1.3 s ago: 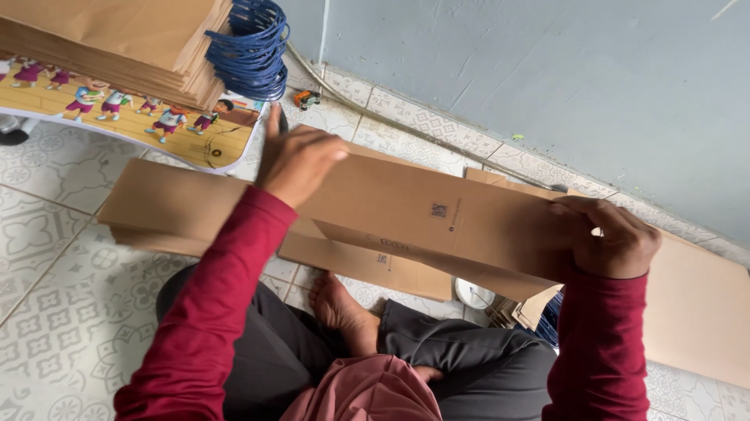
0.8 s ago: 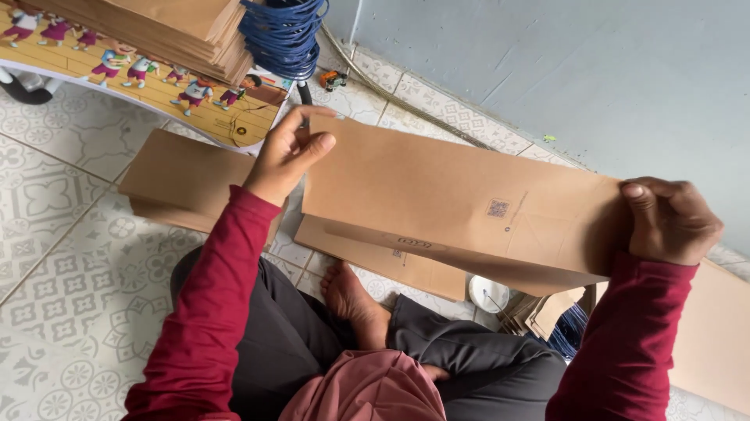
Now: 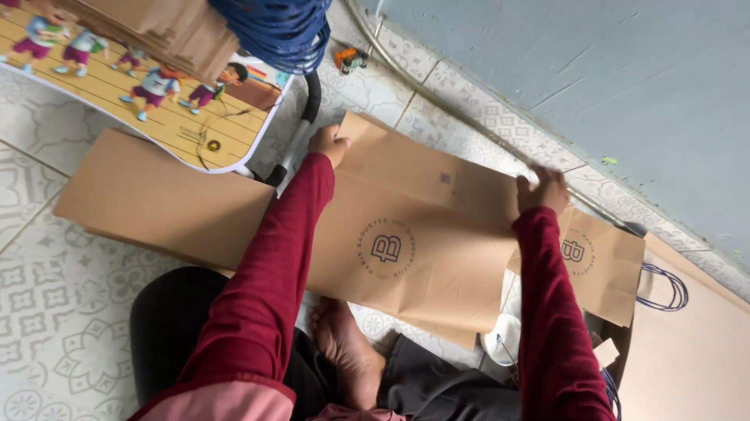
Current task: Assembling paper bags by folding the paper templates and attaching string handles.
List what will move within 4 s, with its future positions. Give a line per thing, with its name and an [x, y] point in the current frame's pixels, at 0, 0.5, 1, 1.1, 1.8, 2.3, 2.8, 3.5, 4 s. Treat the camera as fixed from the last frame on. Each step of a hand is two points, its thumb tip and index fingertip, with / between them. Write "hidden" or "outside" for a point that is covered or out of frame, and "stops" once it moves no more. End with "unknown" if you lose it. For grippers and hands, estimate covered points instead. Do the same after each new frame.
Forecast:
brown printed paper bag template: [416, 222] [408, 223] [410, 216] [410, 218] [406, 215] [404, 213] [400, 219] [405, 203] [410, 204]
left hand: [349, 139]/[344, 141] [350, 144]/[341, 134] [387, 161]/[387, 134] [387, 161]/[387, 134] [397, 196]/[394, 170] [399, 213]/[395, 186] [392, 259]/[395, 231] [418, 196]/[416, 175] [393, 219]/[389, 191]
right hand: [514, 176]/[523, 167] [385, 183]/[388, 158] [389, 179]/[404, 154] [407, 181]/[422, 158] [406, 223]/[424, 200] [409, 214]/[425, 192] [437, 163]/[443, 148] [422, 184]/[430, 160] [414, 218]/[429, 196]

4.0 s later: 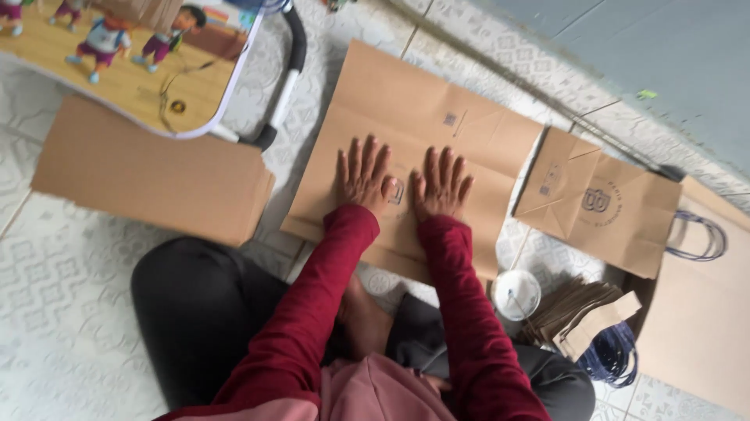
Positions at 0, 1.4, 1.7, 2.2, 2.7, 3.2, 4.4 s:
brown printed paper bag template: [412, 161] [425, 168] [425, 168] [426, 169] [422, 172] [419, 180] [415, 184]
left hand: [394, 179]/[389, 147] [324, 215]/[297, 188] [298, 218]/[289, 193] [326, 223]/[299, 195] [371, 209]/[372, 184] stops
right hand: [418, 176]/[434, 151] [419, 180]/[433, 155] [421, 180]/[436, 156] [421, 181]/[436, 156] [421, 182]/[436, 157] [374, 202]/[386, 179] [384, 255]/[397, 227]

